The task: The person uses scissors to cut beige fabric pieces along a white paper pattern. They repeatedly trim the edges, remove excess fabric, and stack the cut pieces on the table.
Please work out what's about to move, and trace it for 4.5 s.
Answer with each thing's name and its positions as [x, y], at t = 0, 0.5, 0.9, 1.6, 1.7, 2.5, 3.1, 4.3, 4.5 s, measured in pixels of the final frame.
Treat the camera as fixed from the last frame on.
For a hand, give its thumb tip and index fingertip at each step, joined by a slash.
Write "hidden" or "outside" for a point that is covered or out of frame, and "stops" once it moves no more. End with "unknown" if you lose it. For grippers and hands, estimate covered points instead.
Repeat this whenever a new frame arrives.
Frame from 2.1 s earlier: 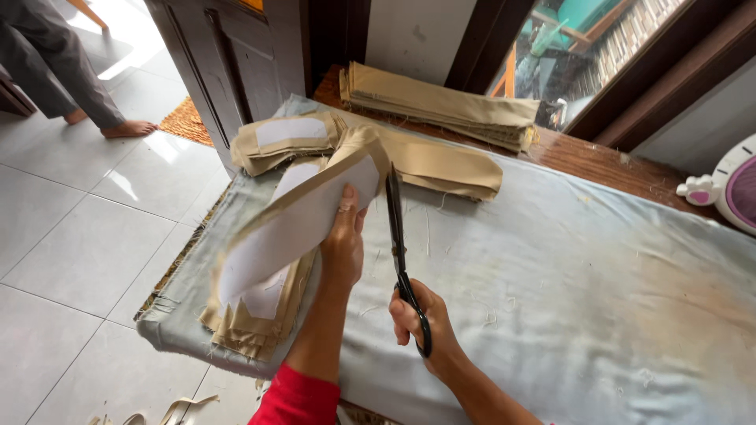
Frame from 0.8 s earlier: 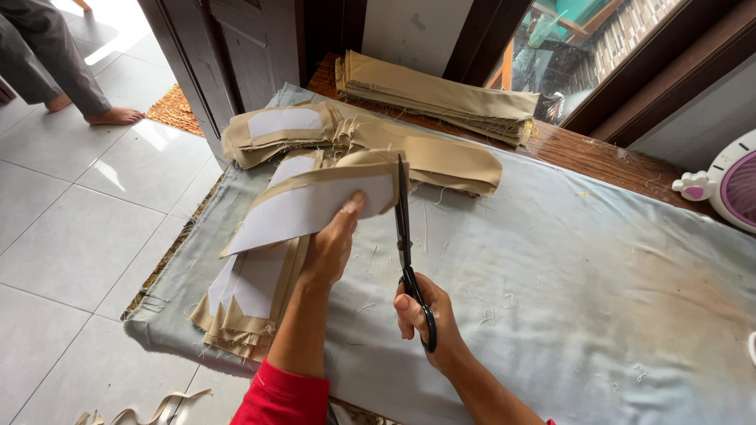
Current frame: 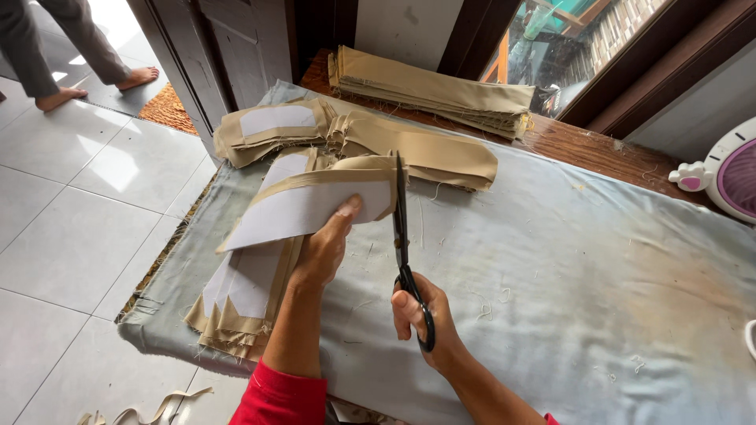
black tailor's scissors: [402, 246] [406, 245] [405, 247] [465, 216] [465, 221] [428, 316] [428, 193] [415, 241] [416, 248]
beige fabric piece with white pattern: [312, 203] [316, 203] [316, 206] [359, 227] [373, 243] [269, 263] [330, 290] [317, 180] [254, 143]
small beige fabric scrap: hidden hidden hidden [393, 199] [393, 199] [335, 321] hidden hidden hidden
left hand: [356, 205]/[349, 178] [356, 210]/[365, 191] [359, 209]/[365, 189] [377, 251]/[386, 233] [403, 270]/[411, 241] [279, 239]/[275, 207] [359, 269]/[368, 225] [354, 182]/[364, 172] [261, 184]/[265, 195]
right hand: [393, 294]/[399, 308] [394, 289]/[405, 307] [392, 291]/[409, 310] [450, 256]/[441, 269] [439, 263]/[441, 282] [468, 332]/[471, 325] [409, 251]/[414, 240] [420, 297]/[407, 288] [423, 308]/[407, 294]

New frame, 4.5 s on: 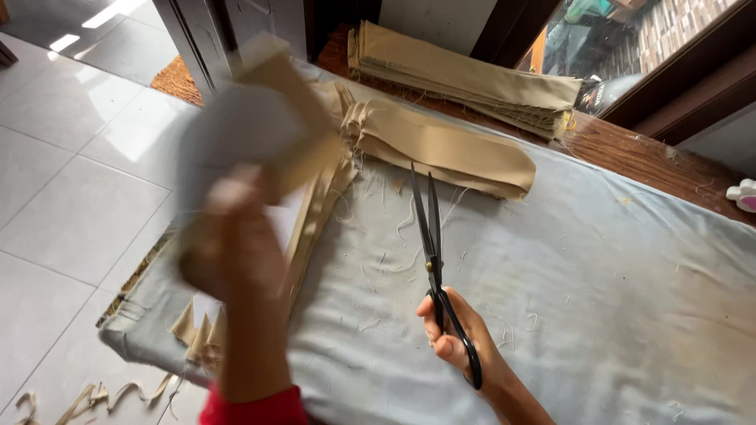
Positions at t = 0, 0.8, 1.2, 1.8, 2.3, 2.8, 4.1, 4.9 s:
beige fabric piece with white pattern: [248, 136] [308, 179] [314, 186] [317, 187] [325, 191] [325, 194] [332, 203] [333, 177]
left hand: [255, 187]/[259, 201] [344, 172]/[337, 150] [356, 177]/[353, 161] [358, 177]/[358, 163] [375, 187]/[370, 170] [378, 188]/[370, 172] [392, 195]/[387, 185] [374, 196]/[376, 184]
right hand: [439, 343]/[420, 317] [421, 334]/[413, 320] [418, 328]/[416, 322] [410, 324]/[419, 333] [423, 320]/[422, 328] [415, 318]/[424, 332] [423, 312]/[427, 330] [420, 331]/[425, 336]

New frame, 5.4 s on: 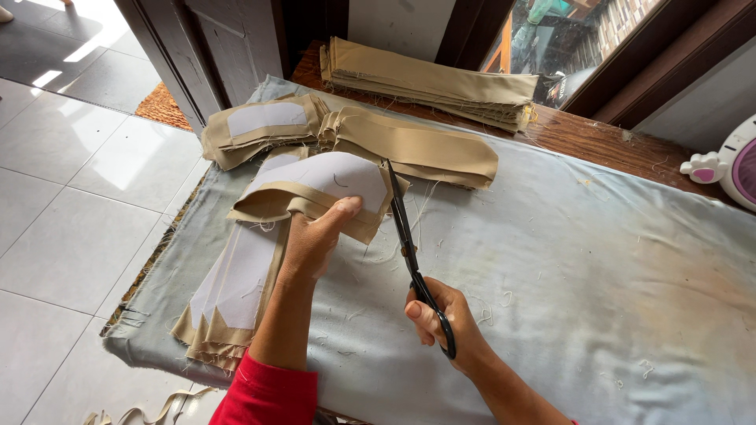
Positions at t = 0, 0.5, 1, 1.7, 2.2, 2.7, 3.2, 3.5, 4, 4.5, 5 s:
black tailor's scissors: [409, 251] [408, 254] [406, 256] [408, 255] [410, 254] [437, 279] [439, 277] [438, 276] [439, 274] [436, 271] [433, 269]
left hand: [356, 201]/[358, 192] [354, 201]/[356, 192] [347, 201]/[352, 197] [353, 204]/[358, 197] [343, 197]/[350, 193] [329, 188]/[339, 180] [338, 194]/[344, 202] [340, 195]/[344, 202] [340, 194]/[346, 202] [338, 192]/[340, 192] [337, 189]/[342, 200]
right hand: [404, 305]/[414, 314] [402, 304]/[415, 317] [401, 307]/[416, 319] [403, 306]/[414, 319] [408, 306]/[417, 318] [443, 335]/[459, 341] [447, 331]/[461, 340] [444, 330]/[463, 339] [442, 329]/[462, 340] [438, 326]/[459, 336] [435, 327]/[457, 338]

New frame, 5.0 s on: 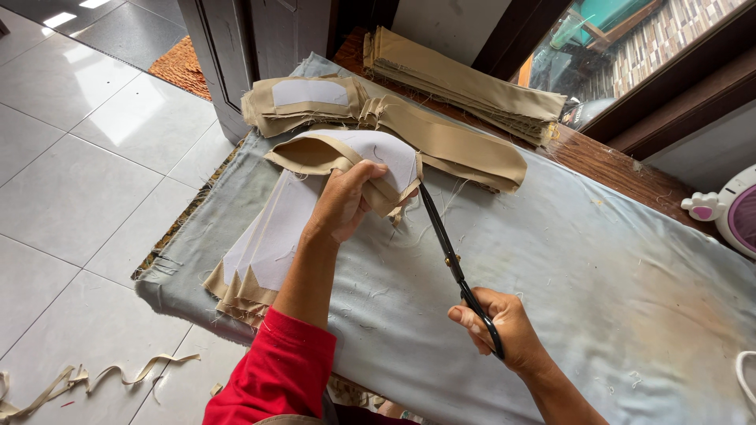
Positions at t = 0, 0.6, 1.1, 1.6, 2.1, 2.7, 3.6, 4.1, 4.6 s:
black tailor's scissors: [452, 261] [571, 281] stops
beige fabric piece with white pattern: [352, 156] [355, 164] [359, 240] [382, 294] [403, 380] [367, 328] [306, 311] [328, 264] [321, 264]
left hand: [382, 169]/[384, 180] [401, 189]/[415, 200] [421, 282]/[429, 298] [387, 276]/[375, 249] [418, 378]/[422, 315] [222, 341]/[269, 307] [353, 332]/[363, 351] [382, 295]/[396, 285] [388, 291]/[397, 300]
right hand: [452, 313]/[471, 326] [561, 322]/[584, 342] [534, 302]/[521, 300] [444, 325]/[449, 336] [451, 326]/[441, 312] [499, 279]/[494, 281] [395, 332]/[398, 337] [497, 299]/[491, 270] [582, 327]/[584, 313]

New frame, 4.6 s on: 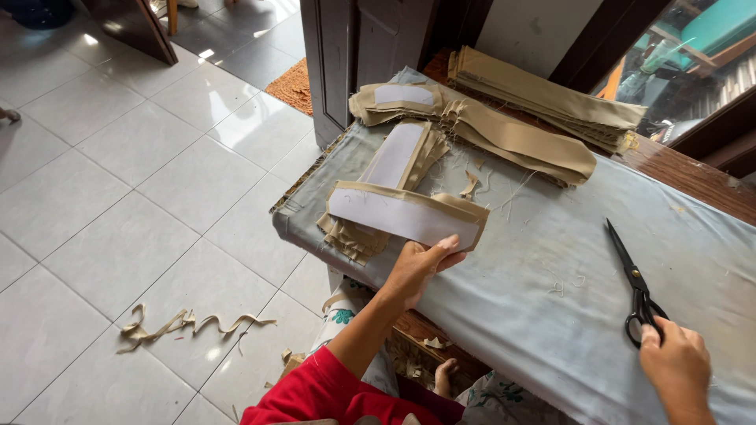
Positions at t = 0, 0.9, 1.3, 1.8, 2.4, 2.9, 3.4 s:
black tailor's scissors: [638, 280] [534, 336] [514, 327] [516, 332] stops
left hand: [457, 238]/[464, 251] [454, 228]/[467, 234] [457, 233]/[468, 240] [452, 237]/[456, 249] [452, 239]/[437, 253] stops
right hand: [652, 329]/[656, 319] [541, 402]/[528, 401] [524, 395]/[515, 391] [526, 397]/[522, 398] [523, 398]/[527, 404] [526, 397]/[526, 403] [523, 392]/[530, 409]

